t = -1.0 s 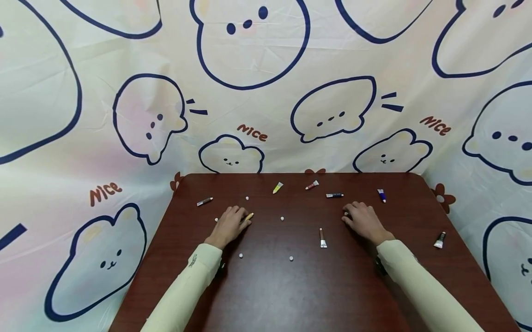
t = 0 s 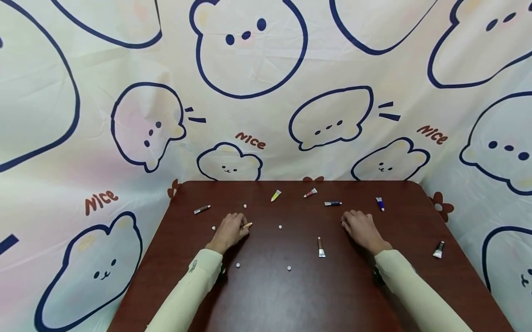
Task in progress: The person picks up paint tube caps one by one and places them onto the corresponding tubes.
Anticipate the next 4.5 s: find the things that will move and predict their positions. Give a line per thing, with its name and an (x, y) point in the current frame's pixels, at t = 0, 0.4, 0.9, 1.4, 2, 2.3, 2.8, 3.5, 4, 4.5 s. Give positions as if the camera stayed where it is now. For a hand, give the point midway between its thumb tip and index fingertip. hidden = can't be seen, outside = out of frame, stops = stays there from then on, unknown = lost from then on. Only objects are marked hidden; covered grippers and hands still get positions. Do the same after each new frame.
ochre yellow paint tube: (246, 225) (246, 227) (246, 229) (248, 230) (251, 234) (252, 236) (257, 240) (262, 244) (267, 246) (272, 250)
small white tube cap: (343, 223) (342, 225) (343, 230) (342, 232) (339, 235) (335, 237) (332, 241) (326, 245) (322, 246) (317, 250)
left hand: (241, 228) (240, 229) (239, 232) (243, 232) (246, 236) (247, 238) (252, 242) (258, 246) (262, 247) (268, 251)
right hand: (337, 223) (337, 224) (337, 230) (336, 232) (333, 237) (329, 239) (326, 243) (320, 247) (314, 247) (311, 251)

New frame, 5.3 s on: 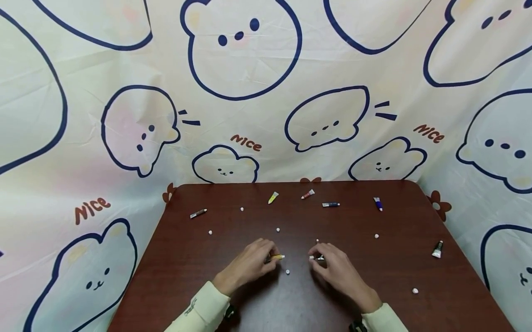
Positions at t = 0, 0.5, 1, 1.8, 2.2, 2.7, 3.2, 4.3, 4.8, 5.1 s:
ochre yellow paint tube: (276, 257) (280, 261) (285, 263) (286, 266) (288, 264) (290, 265) (290, 266) stops
small white tube cap: (311, 257) (305, 263) (300, 264) (297, 265) (296, 264) (296, 264) (297, 265) hidden (301, 265) (302, 264)
left hand: (271, 260) (276, 263) (281, 265) (284, 266) (285, 266) (288, 265) stops
right hand: (305, 259) (299, 265) (294, 266) (290, 265) (289, 264) (291, 263) (292, 268) stops

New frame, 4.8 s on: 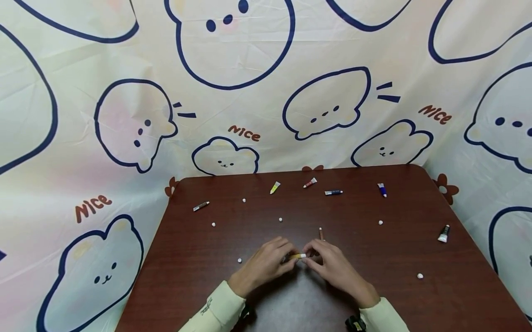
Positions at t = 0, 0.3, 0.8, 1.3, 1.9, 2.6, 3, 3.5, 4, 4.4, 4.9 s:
ochre yellow paint tube: (295, 256) (296, 256) (296, 257) (298, 257) (289, 254) (274, 247) (273, 246) stops
small white tube cap: (303, 255) (303, 254) hidden hidden (297, 254) (279, 247) stops
left hand: (292, 257) (293, 257) (294, 258) (295, 259) (288, 255) (271, 248) (269, 247) (264, 243) (245, 232) (231, 225) (220, 220)
right hand: (296, 258) (297, 257) (297, 257) (298, 256) (307, 252) (320, 253) (328, 253) (342, 256) (356, 256) (367, 258) (378, 261)

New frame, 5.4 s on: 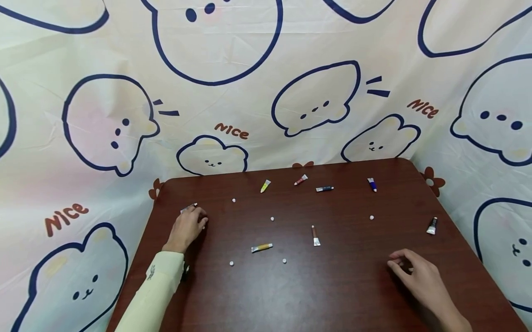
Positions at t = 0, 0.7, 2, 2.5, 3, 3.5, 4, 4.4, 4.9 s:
dark brown paint tube: (189, 207) (191, 206) (191, 207) (192, 209) (196, 210) (203, 211) (214, 216) (223, 221) (235, 227)
small white tube cap: hidden hidden (412, 269) (411, 271) (407, 267) (398, 261) (388, 258) (380, 256) (372, 254)
left hand: (200, 218) (186, 210) (184, 209) (184, 212) (190, 212) (198, 214) (209, 219) (218, 223) (230, 229)
right hand: (383, 261) (399, 263) (405, 270) (402, 270) (399, 268) (390, 261) (379, 258) (372, 257) (364, 254)

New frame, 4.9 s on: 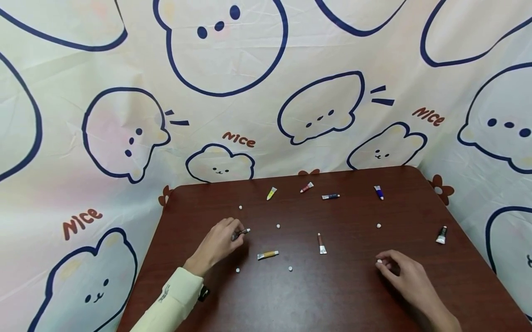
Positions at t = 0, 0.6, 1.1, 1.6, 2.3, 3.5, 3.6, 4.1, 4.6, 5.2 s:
dark brown paint tube: (241, 232) (253, 238) (260, 243) (267, 246) (273, 252) (281, 259) (282, 259) (286, 260) (291, 262) (295, 264)
small white tube cap: (379, 262) (373, 262) (364, 259) (357, 258) (344, 257) (328, 256) (326, 257) (321, 259) (314, 261) (308, 263)
left hand: (237, 235) (249, 240) (256, 244) (261, 247) (267, 253) (277, 259) (278, 260) (281, 261) (286, 263) (290, 266)
right hand: (370, 262) (365, 263) (356, 260) (349, 259) (336, 259) (320, 258) (319, 259) (313, 260) (306, 263) (300, 266)

